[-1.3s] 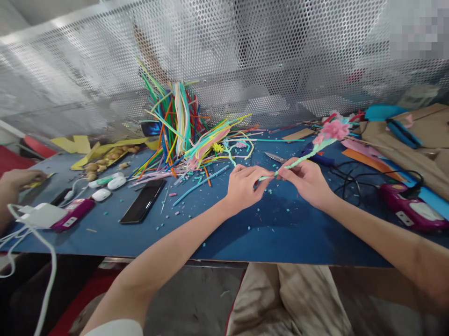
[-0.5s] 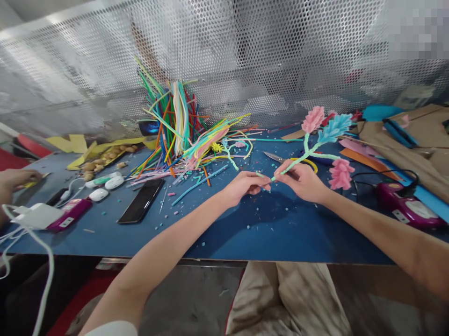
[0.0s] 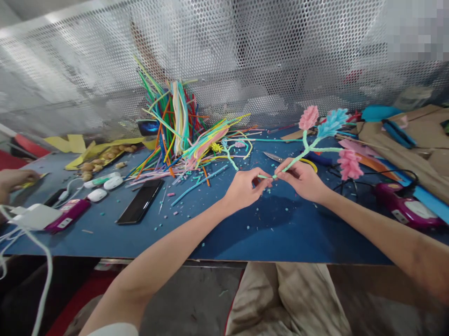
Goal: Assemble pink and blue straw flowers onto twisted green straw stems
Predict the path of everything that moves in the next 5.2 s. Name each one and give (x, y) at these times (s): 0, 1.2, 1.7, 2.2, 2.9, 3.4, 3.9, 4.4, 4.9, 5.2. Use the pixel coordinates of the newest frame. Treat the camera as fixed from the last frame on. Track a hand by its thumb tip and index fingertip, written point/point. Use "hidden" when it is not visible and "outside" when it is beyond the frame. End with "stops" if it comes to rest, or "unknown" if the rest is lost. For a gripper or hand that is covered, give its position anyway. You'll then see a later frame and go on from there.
pink and blue flower sprig with green stem: (308, 149) (311, 156) (306, 147) (312, 155) (315, 166) (317, 170) (318, 171) (315, 164) (310, 155) (307, 154)
left hand: (272, 181)/(272, 182) (274, 180)/(270, 189) (275, 178)/(268, 187) (270, 175)/(267, 180) (266, 174)/(265, 175) (268, 176)/(268, 179) (271, 187)/(269, 188) (276, 191)/(273, 196) (266, 179)/(265, 180) (268, 178)/(268, 177)
right hand: (278, 174)/(277, 176) (277, 179)/(272, 181) (276, 178)/(276, 176) (279, 169)/(274, 173) (275, 169)/(276, 175) (274, 175)/(274, 178) (276, 183)/(276, 187) (278, 185)/(278, 186) (272, 173)/(274, 177) (274, 174)/(274, 176)

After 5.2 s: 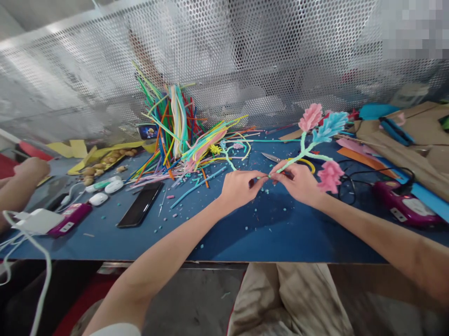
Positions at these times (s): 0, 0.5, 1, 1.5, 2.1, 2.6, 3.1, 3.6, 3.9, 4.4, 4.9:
pink and blue flower sprig with green stem: (304, 154) (307, 158) (312, 156) (309, 151) (297, 147) (306, 145) (304, 150) (314, 158) (312, 148) (303, 147) (303, 144)
left hand: (265, 179)/(266, 178) (270, 186)/(269, 192) (264, 177)/(261, 177) (268, 181)/(270, 184) (271, 182)/(268, 186) (267, 180)/(267, 180) (271, 194)/(267, 203) (264, 179)/(263, 181) (271, 179)/(271, 186) (277, 194)/(273, 201) (267, 183)/(264, 184)
right hand: (271, 174)/(271, 177) (273, 187)/(274, 188) (274, 170)/(270, 172) (277, 169)/(272, 176) (273, 172)/(272, 173) (273, 171)/(274, 177) (279, 189)/(277, 190) (273, 171)/(271, 173) (275, 169)/(274, 175) (278, 181)/(275, 181) (272, 172)/(274, 172)

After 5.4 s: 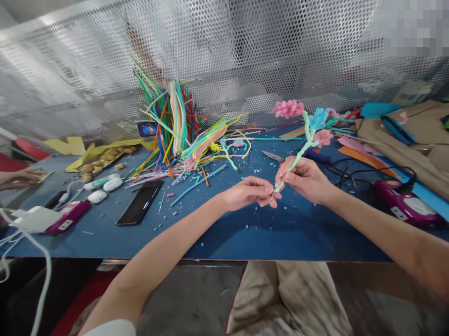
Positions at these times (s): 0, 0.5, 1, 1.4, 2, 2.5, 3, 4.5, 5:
pink and blue flower sprig with green stem: (309, 143) (310, 143) (316, 159) (314, 149) (305, 146) (297, 145) (298, 142) (311, 149) (295, 137)
left hand: (274, 191)/(278, 199) (278, 190)/(273, 199) (266, 180)/(261, 183) (271, 182)/(269, 188) (274, 187)/(276, 195) (269, 182)/(269, 184) (273, 190)/(271, 199) (269, 178)/(268, 184) (266, 181)/(271, 174)
right hand: (284, 178)/(282, 176) (285, 177)/(282, 174) (272, 172)/(272, 171) (274, 174)/(274, 174) (277, 179)/(274, 174) (272, 174)/(272, 177) (278, 183)/(275, 183) (272, 173)/(273, 177) (277, 170)/(276, 176)

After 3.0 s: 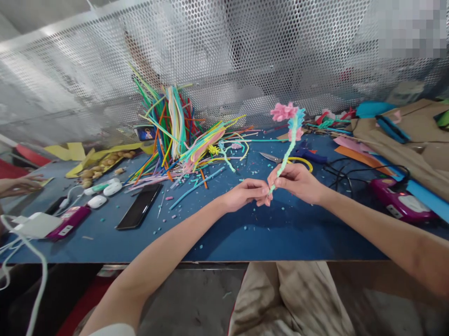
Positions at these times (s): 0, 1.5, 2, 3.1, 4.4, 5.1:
pink and blue flower sprig with green stem: (293, 144) (306, 150) (291, 138) (216, 187) (205, 193) (206, 196)
scissors with red and yellow handles: (279, 161) (279, 161) (279, 161) (281, 162) (267, 174) (266, 176)
left hand: (270, 191)/(269, 200) (266, 179)/(265, 185) (263, 183)/(268, 175) (257, 171)/(259, 166) (251, 163)/(253, 159) (252, 164)/(255, 158)
right hand: (275, 184)/(272, 184) (269, 175)/(270, 179) (274, 171)/(273, 177) (290, 169)/(289, 163) (263, 193)/(271, 186) (258, 190)/(268, 187)

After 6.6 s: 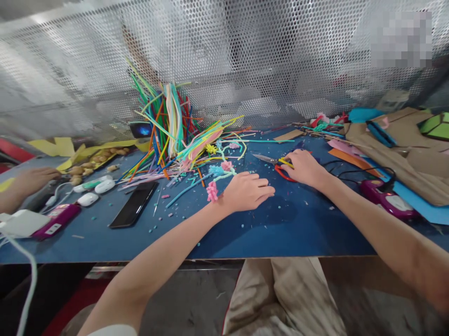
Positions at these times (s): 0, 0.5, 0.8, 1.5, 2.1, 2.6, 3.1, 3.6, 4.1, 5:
pink and blue flower sprig with green stem: (229, 174) (258, 168) (281, 148) (284, 153) (274, 167) (266, 174) (269, 169) (272, 165) (275, 164) (280, 167)
left hand: (273, 195)/(271, 193) (278, 221)/(282, 220) (263, 176)/(266, 175) (278, 190)/(276, 188) (250, 158)/(260, 160) (251, 158)/(255, 162) (253, 161)/(256, 159) (255, 163)/(257, 162) (248, 158)/(249, 154) (259, 183)/(261, 178)
right hand: (281, 166)/(283, 163) (261, 177)/(259, 182) (277, 156)/(276, 158) (282, 155)/(275, 157) (275, 171)/(272, 175) (266, 180)/(261, 182) (269, 173)/(262, 177) (272, 168)/(266, 173) (276, 166)/(271, 171) (282, 167)/(281, 176)

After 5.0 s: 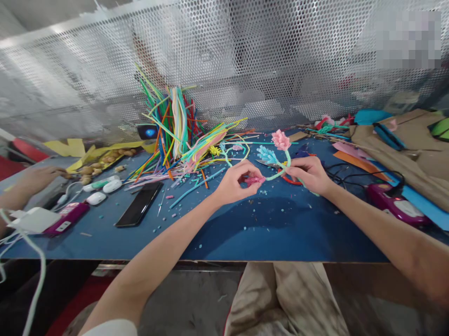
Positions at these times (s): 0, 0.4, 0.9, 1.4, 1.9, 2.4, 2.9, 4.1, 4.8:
pink and blue flower sprig with green stem: (283, 170) (284, 170) (281, 177) (280, 177) (278, 177) (279, 179) (278, 176) (271, 186) (274, 194)
left hand: (262, 186)/(264, 181) (262, 186)/(263, 176) (262, 181)/(265, 166) (262, 179)/(264, 174) (263, 180)/(266, 174) (260, 177)/(261, 173) (257, 174)/(259, 171) (255, 168)/(259, 165) (247, 156)/(262, 162)
right hand: (286, 169)/(284, 178) (286, 168)/(285, 177) (280, 179)/(282, 188) (279, 178)/(280, 187) (278, 180)/(279, 188) (278, 181)/(280, 189) (278, 178)/(285, 185) (277, 201)/(280, 210) (270, 184)/(269, 178)

